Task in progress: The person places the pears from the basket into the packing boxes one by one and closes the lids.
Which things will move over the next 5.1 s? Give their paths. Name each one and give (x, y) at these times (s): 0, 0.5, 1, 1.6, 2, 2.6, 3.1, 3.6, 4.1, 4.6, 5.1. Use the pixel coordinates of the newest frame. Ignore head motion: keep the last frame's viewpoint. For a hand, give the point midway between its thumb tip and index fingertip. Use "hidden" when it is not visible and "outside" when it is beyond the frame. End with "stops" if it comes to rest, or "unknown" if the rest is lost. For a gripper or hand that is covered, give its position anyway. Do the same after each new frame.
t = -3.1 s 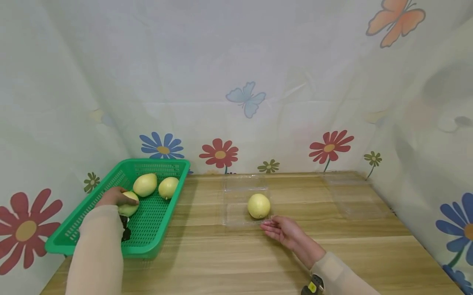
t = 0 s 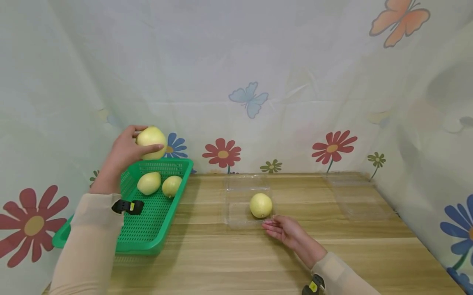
yellow pear: (152, 143) (165, 143) (182, 151) (205, 165) (216, 174) (231, 189) (237, 197) (240, 202) (242, 205) (241, 207) (239, 209)
left hand: (153, 136) (166, 136) (182, 144) (203, 158) (215, 168) (231, 182) (236, 191) (239, 196) (242, 200) (242, 202) (240, 204)

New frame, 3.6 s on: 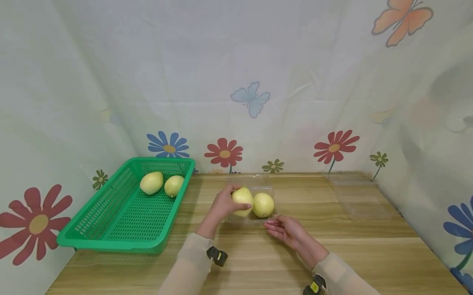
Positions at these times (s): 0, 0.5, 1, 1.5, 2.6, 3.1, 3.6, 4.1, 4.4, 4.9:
yellow pear: (242, 202) (244, 205) (242, 206) (241, 209) stops
left hand: (241, 195) (244, 199) (244, 201) (242, 204) (231, 189) (213, 207) (218, 214) (221, 214) stops
right hand: (265, 217) (265, 217) (264, 217) (264, 217) (266, 218) (283, 214) (281, 198) (273, 189) (267, 186) (264, 185)

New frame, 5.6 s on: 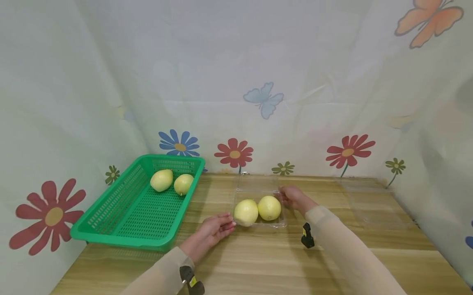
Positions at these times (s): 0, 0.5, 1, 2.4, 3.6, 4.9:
left hand: (228, 215) (227, 215) (228, 215) (229, 216) (230, 213) (232, 203)
right hand: (270, 189) (272, 184) (274, 184) (278, 189) (280, 193) (279, 193)

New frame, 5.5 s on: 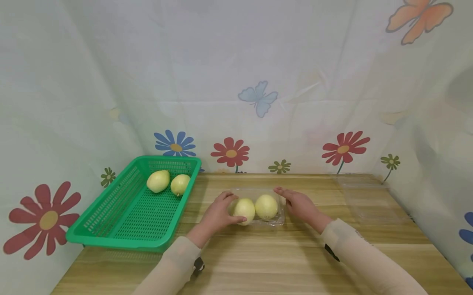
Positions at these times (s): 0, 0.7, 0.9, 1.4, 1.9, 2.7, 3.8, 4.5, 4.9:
yellow pear: (244, 211) (244, 211) (244, 211) (244, 211) (244, 211) (244, 211) (236, 207) (226, 200) (222, 197)
clear plastic clamshell box: (256, 207) (256, 208) (255, 208) (256, 208) (256, 208) (255, 208) (247, 203) (237, 196) (233, 193)
yellow pear: (267, 206) (267, 206) (267, 206) (267, 206) (267, 206) (267, 206) (259, 202) (249, 196) (243, 193)
left hand: (238, 206) (238, 207) (238, 207) (238, 207) (238, 207) (237, 203) (222, 233) (222, 237) (224, 237)
right hand: (276, 192) (289, 192) (292, 198) (285, 213) (272, 219) (272, 220) (263, 215) (253, 207) (247, 203)

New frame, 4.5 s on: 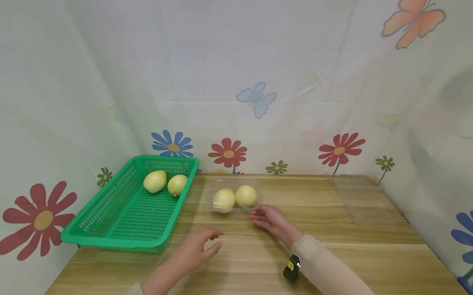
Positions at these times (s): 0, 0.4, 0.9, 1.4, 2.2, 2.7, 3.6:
yellow pear: (224, 201) (219, 198) (215, 194) (210, 190) (207, 187) stops
clear plastic clamshell box: (235, 197) (230, 194) (226, 190) (221, 187) (217, 184) stops
yellow pear: (246, 197) (241, 194) (236, 190) (231, 186) (227, 183) stops
right hand: (250, 207) (245, 203) (239, 200) (233, 195) (231, 192) (234, 191) (278, 198)

